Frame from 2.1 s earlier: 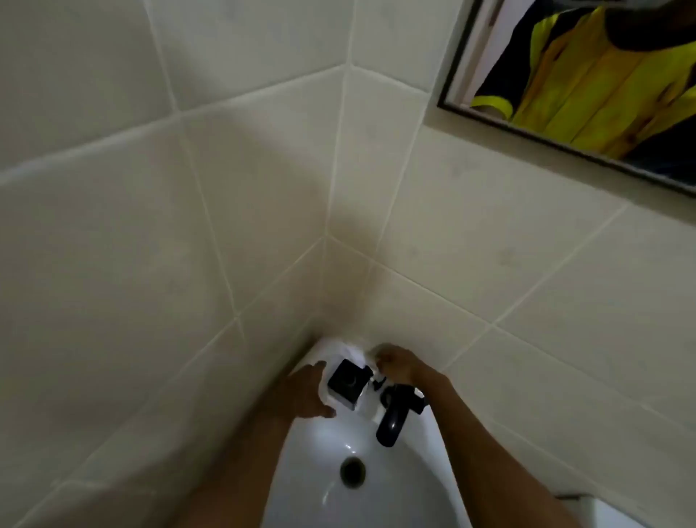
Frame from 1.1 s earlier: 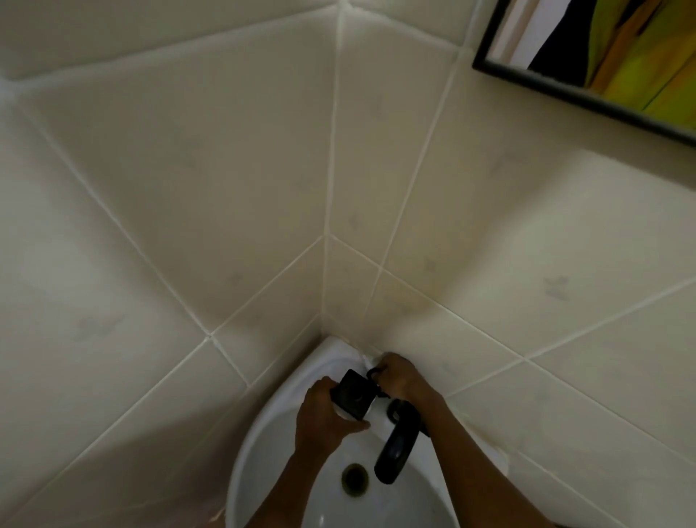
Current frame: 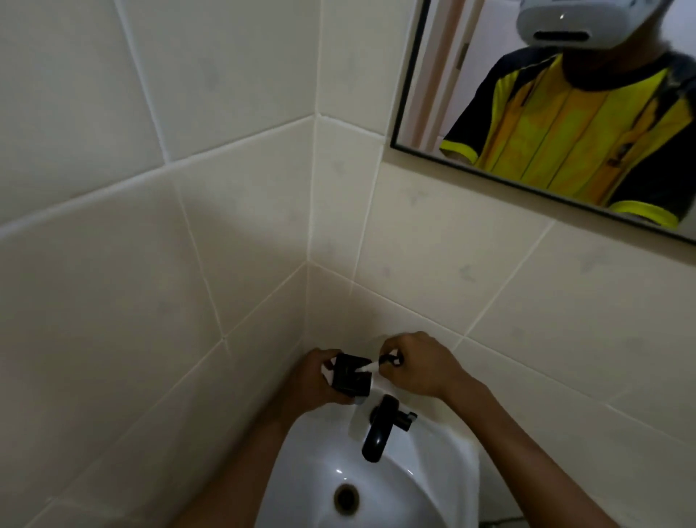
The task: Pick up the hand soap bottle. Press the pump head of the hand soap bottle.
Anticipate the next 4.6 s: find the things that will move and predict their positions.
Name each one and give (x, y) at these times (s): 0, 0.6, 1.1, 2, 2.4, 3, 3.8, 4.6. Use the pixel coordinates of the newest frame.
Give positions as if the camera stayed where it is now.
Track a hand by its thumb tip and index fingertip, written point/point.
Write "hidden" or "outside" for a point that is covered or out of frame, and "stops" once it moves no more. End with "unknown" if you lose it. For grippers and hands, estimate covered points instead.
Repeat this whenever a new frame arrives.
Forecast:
dark square hand soap bottle: (351, 376) (400, 344) (504, 274) (575, 174) (584, 163) (575, 143) (578, 129) (571, 133)
black soap pump head with tube: (391, 358) (415, 304) (581, 177) outside outside outside outside outside
left hand: (355, 408)/(349, 369) (402, 373)/(398, 318) (499, 293)/(509, 231) (590, 174)/(590, 114) (596, 155)/(594, 114) (586, 139)/(588, 86) (588, 126)/(596, 68) (575, 128)/(598, 74)
right hand: (381, 363)/(380, 360) (412, 319)/(394, 307) (578, 192)/(550, 168) outside outside outside unknown

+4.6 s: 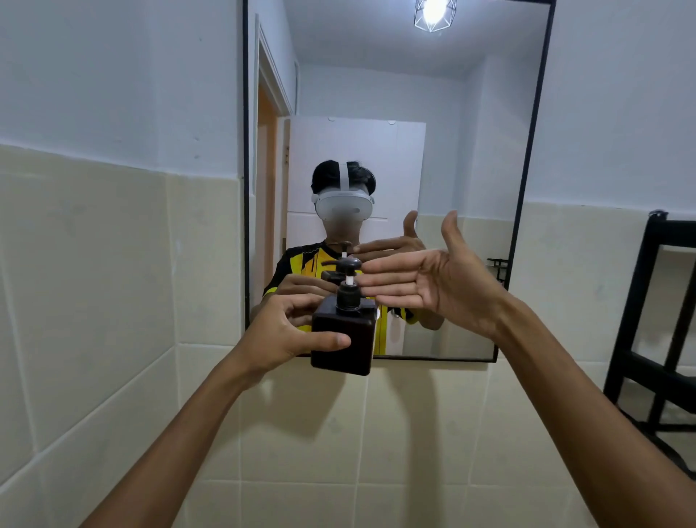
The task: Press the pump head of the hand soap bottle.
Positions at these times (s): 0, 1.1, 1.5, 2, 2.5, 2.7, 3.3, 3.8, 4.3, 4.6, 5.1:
dark square hand soap bottle: (344, 335) (352, 337) (356, 335) (359, 334) (346, 322) (351, 319) (356, 315) (365, 306) (368, 328) (369, 331) (372, 337)
black soap pump head with tube: (349, 274) (354, 277) (361, 274) (362, 277) (360, 263) (359, 261) (353, 253) (360, 239) (368, 259) (370, 261) (376, 267)
left hand: (340, 341)/(343, 306) (351, 341)/(345, 314) (352, 338)/(351, 311) (371, 338)/(356, 313) (327, 304)/(336, 300) (329, 304)/(336, 298) (347, 329)/(342, 290) (340, 318)/(349, 280) (344, 337)/(356, 299) (345, 342)/(358, 301) (348, 346)/(362, 304)
right hand: (444, 211)/(363, 274) (363, 299)/(354, 284) (369, 291)/(356, 281) (359, 293)/(357, 286) (380, 298)/(370, 289) (373, 293)/(369, 283) (382, 289)/(376, 280) (405, 296)/(389, 281) (399, 254)/(377, 239) (396, 254)/(372, 243) (391, 260)/(370, 244)

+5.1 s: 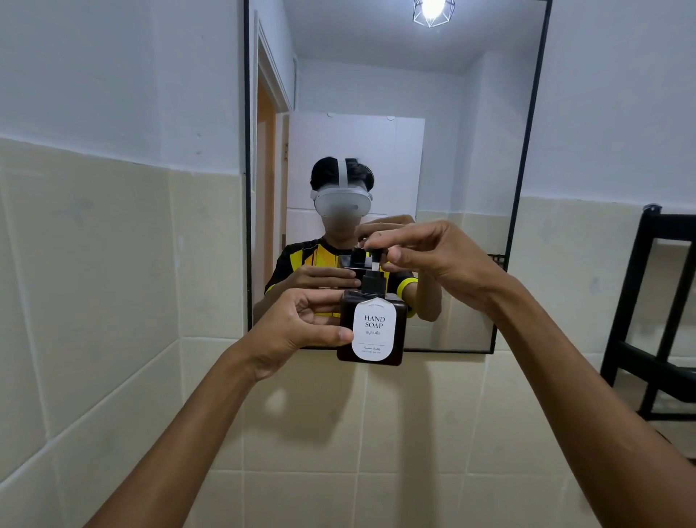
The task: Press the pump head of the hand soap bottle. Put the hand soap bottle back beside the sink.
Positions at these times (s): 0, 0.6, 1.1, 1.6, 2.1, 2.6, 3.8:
dark square hand soap bottle: (372, 329) (371, 327) (368, 317) (387, 341) (399, 490) outside outside
black soap pump head with tube: (375, 260) (374, 260) (365, 252) (387, 279) (395, 430) outside outside
left hand: (348, 337)/(361, 297) (349, 337)/(358, 296) (348, 334)/(354, 289) (363, 358)/(364, 308) (385, 506)/(377, 450) outside outside
right hand: (390, 253)/(370, 238) (381, 251)/(366, 238) (392, 254)/(377, 236) (398, 361)/(391, 309) (415, 517)/(401, 449) outside outside

